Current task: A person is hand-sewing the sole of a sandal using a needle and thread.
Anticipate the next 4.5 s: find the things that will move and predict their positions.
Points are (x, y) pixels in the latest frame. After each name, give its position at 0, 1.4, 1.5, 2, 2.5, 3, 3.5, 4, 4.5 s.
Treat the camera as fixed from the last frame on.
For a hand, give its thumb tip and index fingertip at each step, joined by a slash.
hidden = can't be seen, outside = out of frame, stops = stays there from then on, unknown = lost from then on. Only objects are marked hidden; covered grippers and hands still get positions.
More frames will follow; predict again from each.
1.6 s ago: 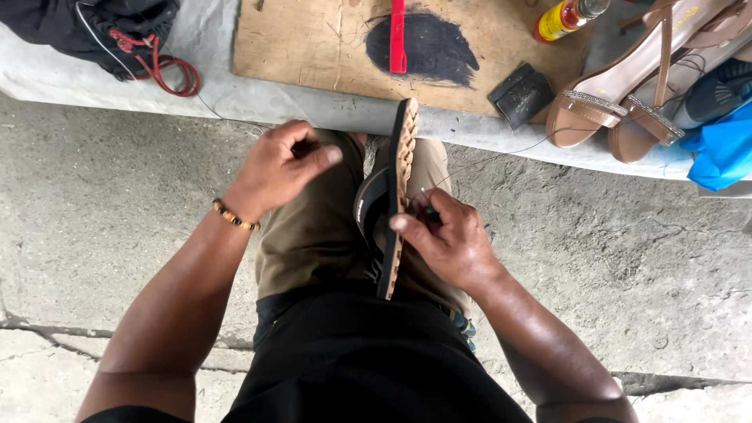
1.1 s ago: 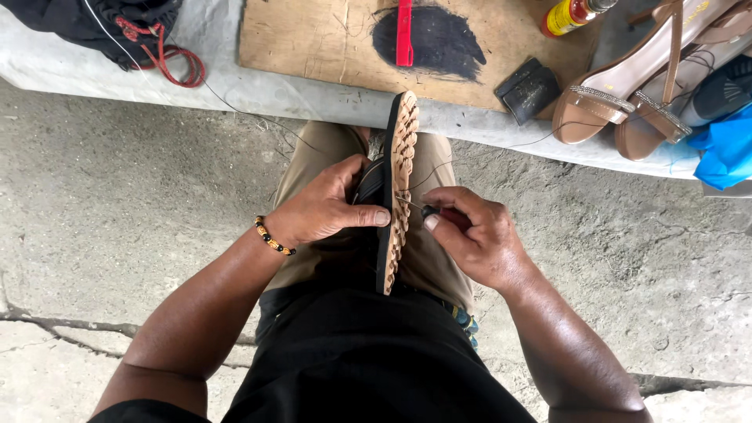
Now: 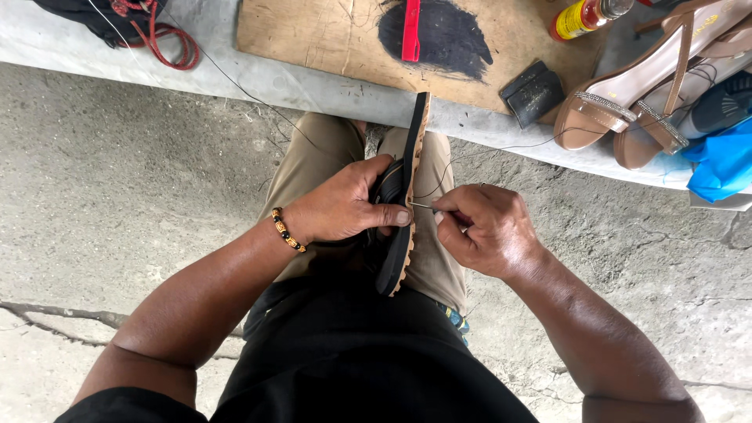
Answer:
black flip-flop with tan sole: (403, 194) (415, 196) (414, 195) (374, 214) (365, 214) (357, 216) (363, 213) stops
red-handled sewing awl: (439, 209) (449, 202) (452, 205) (416, 208) (413, 205) (451, 208) (409, 215) (414, 214) hidden
thin dark thread: (439, 183) (327, 129) (326, 130) (305, 161) (295, 157) (405, 195) (392, 204) (420, 186) hidden
left hand: (416, 220)/(406, 195) (398, 204)/(417, 185) (396, 202)/(410, 194) (361, 220)/(373, 206) (347, 210)/(357, 199) (374, 236)/(360, 159) (269, 157)/(270, 128) (327, 181)/(318, 143) (349, 210)/(353, 163)
right hand: (443, 210)/(439, 205) (439, 210)/(443, 209) (433, 211)/(452, 213) (385, 213)/(413, 217) (378, 214)/(406, 218) (436, 210)/(430, 206) (410, 218)/(403, 201) (405, 217)/(400, 200) unknown

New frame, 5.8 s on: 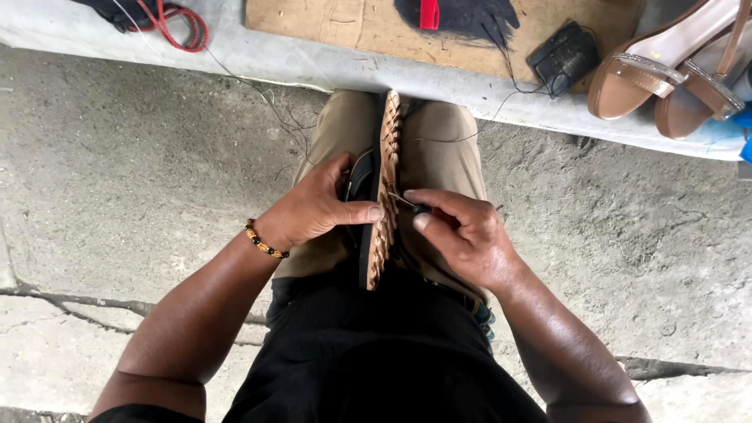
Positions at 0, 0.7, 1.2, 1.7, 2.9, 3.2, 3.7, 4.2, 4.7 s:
black flip-flop with tan sole: (382, 192) (380, 192) (394, 188) (394, 189) (398, 192) (396, 191) (399, 191) (399, 190) (384, 195)
red-handled sewing awl: (421, 208) (424, 210) (439, 205) (434, 204) (427, 196) (425, 193) (429, 194) (437, 195) (445, 185)
thin dark thread: (441, 141) (441, 141) (441, 141) (441, 141) (308, 152) (293, 139) (324, 134) (312, 135) (420, 185)
left hand: (386, 210)/(370, 172) (376, 208)/(376, 179) (404, 216)/(394, 192) (407, 216)/(397, 190) (378, 182)/(389, 174) (341, 182)/(348, 180) (377, 184)/(387, 178) (373, 203)/(388, 194) (406, 237)/(400, 147)
right hand: (415, 215)/(408, 190) (424, 216)/(422, 201) (444, 211)/(436, 204) (428, 208)/(424, 202) (419, 204)/(422, 200) (417, 202)/(419, 199) (419, 204)/(423, 200) (418, 206)/(435, 200) (435, 204)/(433, 191)

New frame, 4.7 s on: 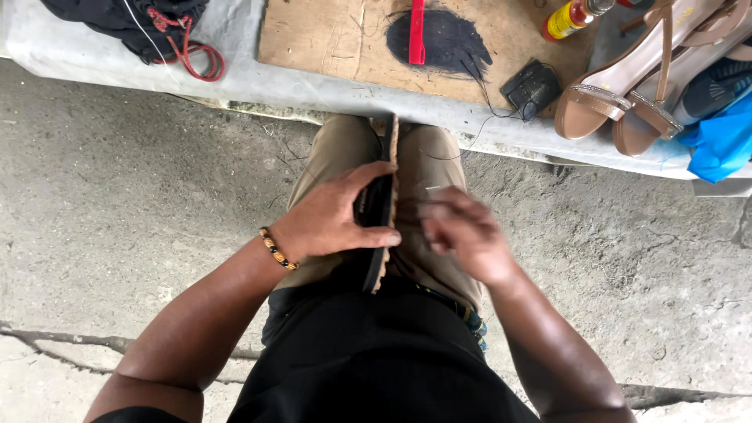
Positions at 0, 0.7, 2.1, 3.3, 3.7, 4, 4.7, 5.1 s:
red-handled sewing awl: (437, 195) (425, 194) (411, 212) (413, 219) (428, 221) (434, 221) (424, 213) (418, 212)
thin dark thread: (414, 197) (441, 157) (443, 180) (319, 164) stops
left hand: (404, 238)/(396, 159) (273, 140)/(269, 110) (340, 182)/(326, 186) (382, 233)/(367, 202) (392, 230)/(379, 201) (398, 228)/(394, 209) (371, 208)/(384, 187) (381, 216)/(378, 175)
right hand: (428, 212)/(426, 202) (421, 200)/(419, 183) (376, 220)/(405, 221) (410, 227)/(405, 207) (426, 230)/(423, 211) (438, 224)/(435, 219) (421, 220)/(420, 205) (415, 220)/(411, 207)

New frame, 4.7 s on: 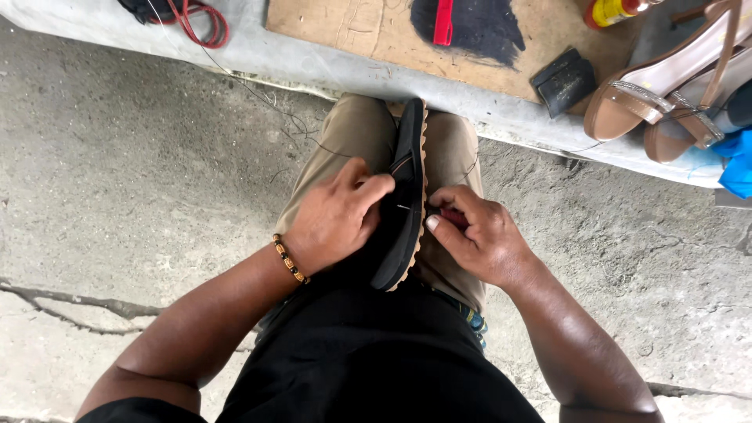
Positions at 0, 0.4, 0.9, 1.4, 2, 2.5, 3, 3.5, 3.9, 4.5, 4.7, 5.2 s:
black flip-flop with tan sole: (407, 196) (403, 202) (403, 208) (402, 202) (396, 200) (394, 215) (406, 213) (397, 204) stops
red-handled sewing awl: (436, 213) (430, 212) (432, 205) (433, 202) (418, 208) (422, 222) (452, 224) (427, 214) (438, 215) (727, 311) (542, 267) (411, 219)
thin dark thread: (329, 150) (329, 150) (329, 150) (329, 150) (306, 185) (327, 169) (340, 171) (346, 177) (377, 210) (470, 212) (458, 212) (455, 199)
left hand: (380, 202)/(396, 181) (391, 213)/(391, 171) (389, 212)/(395, 185) (389, 203)/(405, 182) (370, 236)/(378, 232) (369, 228)/(384, 207) (395, 233)/(405, 218) (375, 236)/(372, 206) (360, 207)/(363, 210) (353, 201)/(353, 224) (377, 218)/(369, 225) (379, 218)/(357, 200)
right hand: (432, 220)/(432, 204) (426, 219)/(423, 205) (428, 211)/(423, 202) (427, 205)/(425, 200) (415, 216)/(412, 204) (421, 225)/(418, 217) (416, 230)/(454, 223) (436, 221)/(420, 211) (430, 218)/(429, 202) (743, 313)/(724, 286) (607, 248)/(597, 216) (406, 219)/(414, 227)

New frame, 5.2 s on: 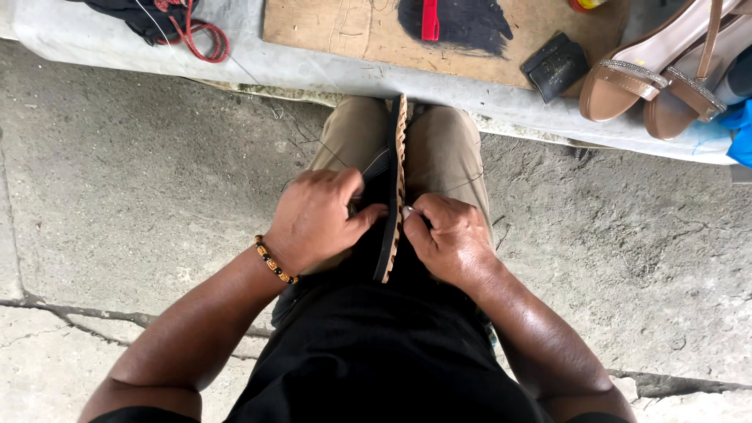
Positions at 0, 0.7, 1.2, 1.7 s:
red-handled sewing awl: (411, 209) (423, 221) (429, 220) (442, 217)
left hand: (379, 209)/(357, 193) (394, 236)/(379, 201) (393, 228)/(382, 195) (408, 232)/(400, 205)
right hand: (406, 209)/(414, 217) (416, 227)/(410, 203) (427, 226)/(418, 204) (442, 222)/(440, 216)

